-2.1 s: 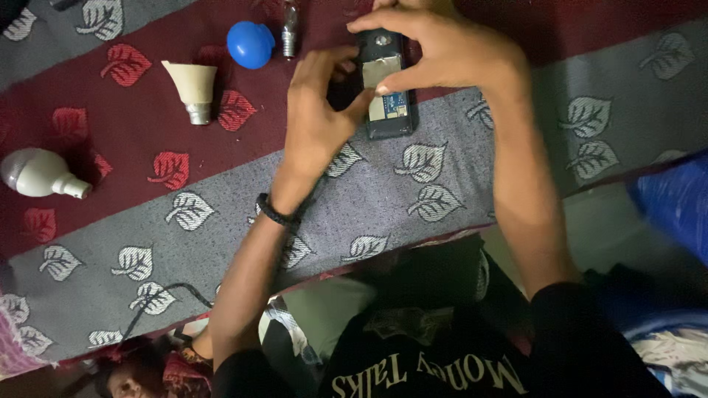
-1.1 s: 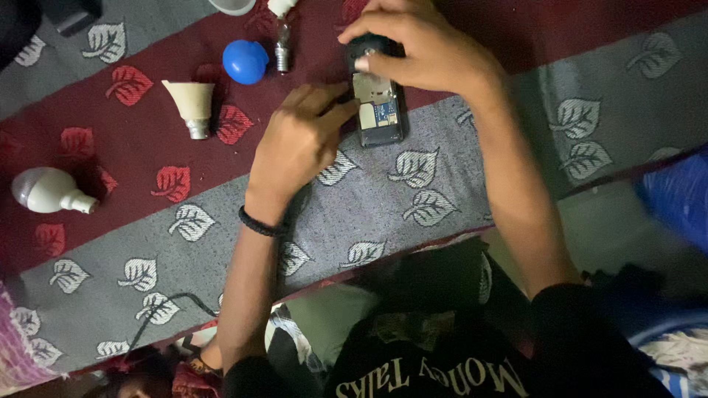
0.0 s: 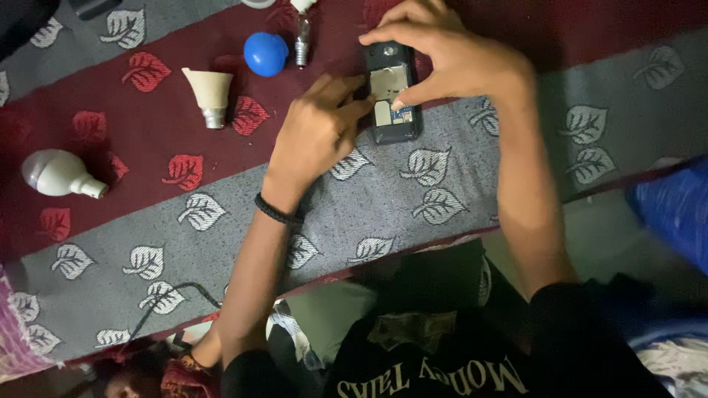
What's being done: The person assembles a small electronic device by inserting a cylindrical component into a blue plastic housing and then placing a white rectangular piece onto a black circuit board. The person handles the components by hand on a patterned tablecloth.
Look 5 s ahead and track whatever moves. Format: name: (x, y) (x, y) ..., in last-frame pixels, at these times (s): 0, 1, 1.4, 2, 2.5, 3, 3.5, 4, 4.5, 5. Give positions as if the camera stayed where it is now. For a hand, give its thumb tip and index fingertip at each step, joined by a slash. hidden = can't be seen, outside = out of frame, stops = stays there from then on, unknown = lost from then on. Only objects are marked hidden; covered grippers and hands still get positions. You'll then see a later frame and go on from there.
black mobile phone with open back: (392, 91) (389, 89) (382, 55) (371, 47) (373, 49) (372, 51) (369, 49) (370, 50) (375, 49) (369, 49)
left hand: (352, 120)/(372, 98) (382, 102)/(354, 77) (365, 82)/(351, 38) (350, 70)/(339, 30) (354, 73)/(344, 37) (352, 75)/(345, 47) (340, 67)/(341, 36) (352, 65)/(354, 53) (350, 64)/(355, 47) (362, 58)/(360, 59)
right hand: (406, 104)/(366, 42) (385, 94)/(348, 33) (379, 59)/outside (357, 59)/outside (360, 58)/outside (363, 61)/outside (356, 44)/outside (357, 47)/outside (361, 40)/outside (360, 45)/outside

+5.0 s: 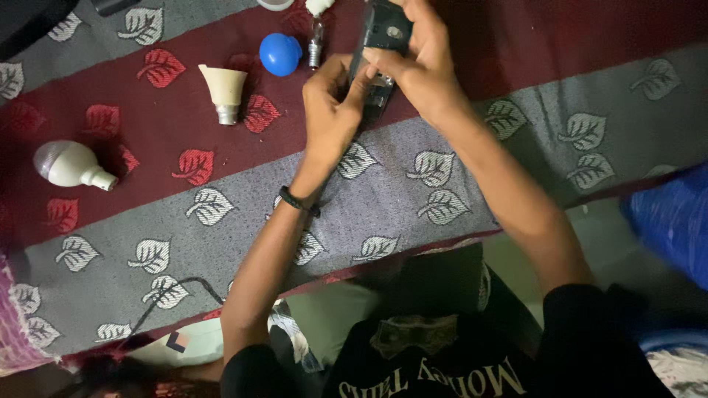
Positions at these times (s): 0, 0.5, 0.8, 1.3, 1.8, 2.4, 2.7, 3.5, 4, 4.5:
black mobile phone with open back: (379, 59) (335, 42) (345, 42) (356, 45) (361, 46) (359, 53) (361, 52) (358, 46) (346, 40) (357, 38)
left hand: (372, 67)/(370, 69) (328, 45)/(337, 48) (339, 48)/(343, 51) (354, 62)/(352, 49) (357, 70)/(353, 52) (359, 77)/(354, 51) (358, 78)/(355, 53) (355, 70)/(349, 48) (345, 58)/(341, 46) (353, 63)/(348, 31)
right hand: (371, 54)/outside (367, 45)/(369, 8) (368, 45)/(362, 25) (378, 43)/(377, 37) (372, 32)/(369, 20) (381, 35)/(377, 19) (379, 33)/(379, 23) (377, 32)/(372, 15) (364, 50)/(366, 41) (364, 51)/(379, 24)

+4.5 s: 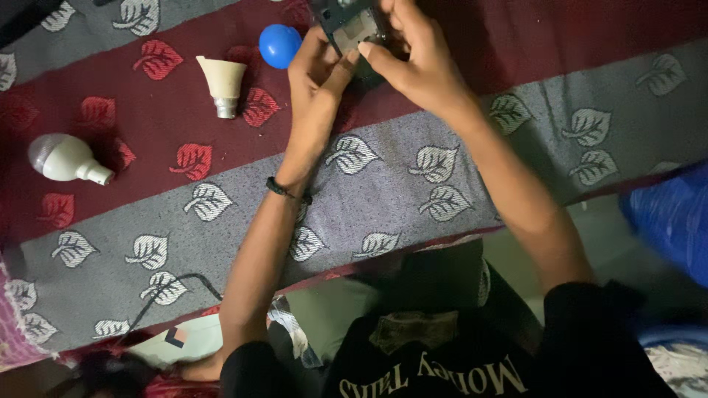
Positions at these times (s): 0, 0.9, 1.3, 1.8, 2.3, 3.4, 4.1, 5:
black mobile phone with open back: (357, 33) (365, 45) (367, 45) (368, 47) (370, 43) (371, 42) (370, 41) (368, 47)
left hand: (353, 59)/(349, 27) (345, 47)/(358, 24) (345, 49)/(356, 23) (348, 52)/(356, 27) (346, 45)/(359, 23) stops
right hand: (365, 47)/(380, 20) (361, 60)/(366, 27) (359, 58)/(367, 27) (358, 50)/(370, 29) (366, 42)/(380, 32) (372, 49)/(380, 19) (375, 53)/(386, 27) (388, 49)/(397, 45)

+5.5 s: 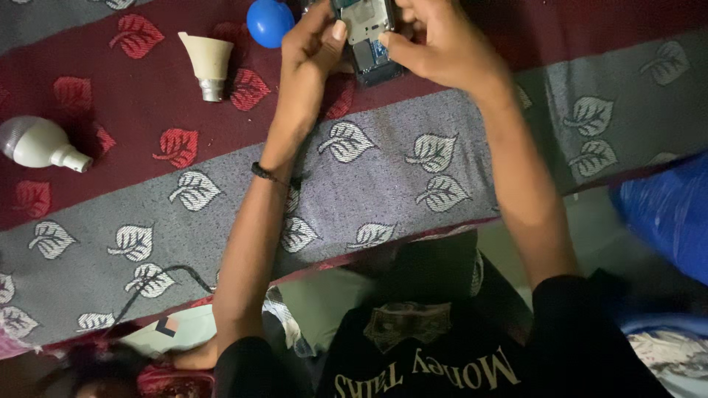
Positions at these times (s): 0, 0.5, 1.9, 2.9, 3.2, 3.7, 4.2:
left hand: (341, 26)/outside (342, 23)/outside (345, 47)/outside (346, 44)/(343, 9) (348, 45)/(345, 8) (347, 47)/(346, 8) (347, 47)/(348, 14)
right hand: (384, 43)/(389, 24) (377, 42)/(391, 24) (379, 39)/(377, 18) (384, 20)/(392, 24) stops

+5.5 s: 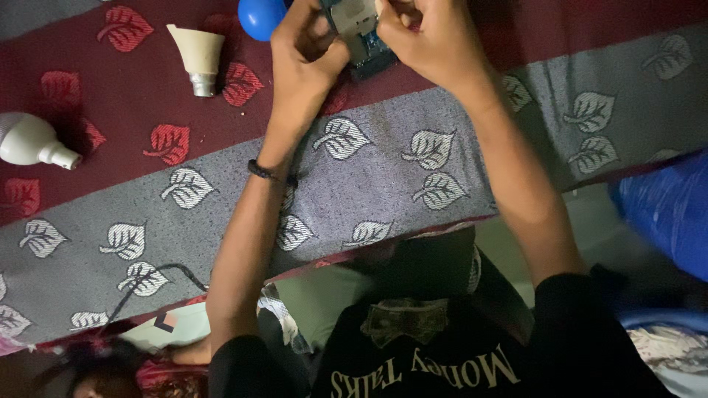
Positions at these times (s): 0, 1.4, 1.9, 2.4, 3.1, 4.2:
left hand: (343, 41)/(345, 6) (337, 20)/(349, 17) (335, 18)/(348, 22) (336, 18)/(354, 18) (334, 18)/(349, 15) (334, 23)/(341, 29)
right hand: (379, 6)/(398, 23) (358, 41)/(363, 9) (357, 36)/(361, 15) (356, 37)/(359, 18) (355, 36)/(361, 13) (359, 46)/(361, 7)

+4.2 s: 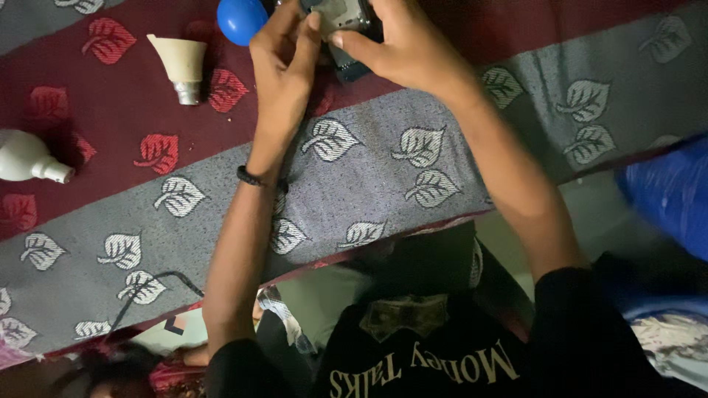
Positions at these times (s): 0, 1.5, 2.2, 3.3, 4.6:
black mobile phone with open back: (344, 21) (353, 24) (341, 23) (328, 24) (342, 28)
left hand: (314, 19)/(322, 26) (336, 38)/(331, 30) (311, 21)/(316, 12) (284, 10)/(302, 21) (300, 9)/outside
right hand: (343, 42)/(343, 1) (339, 23)/(345, 2) outside/(367, 7) (362, 2)/(357, 10) (355, 11)/(354, 9)

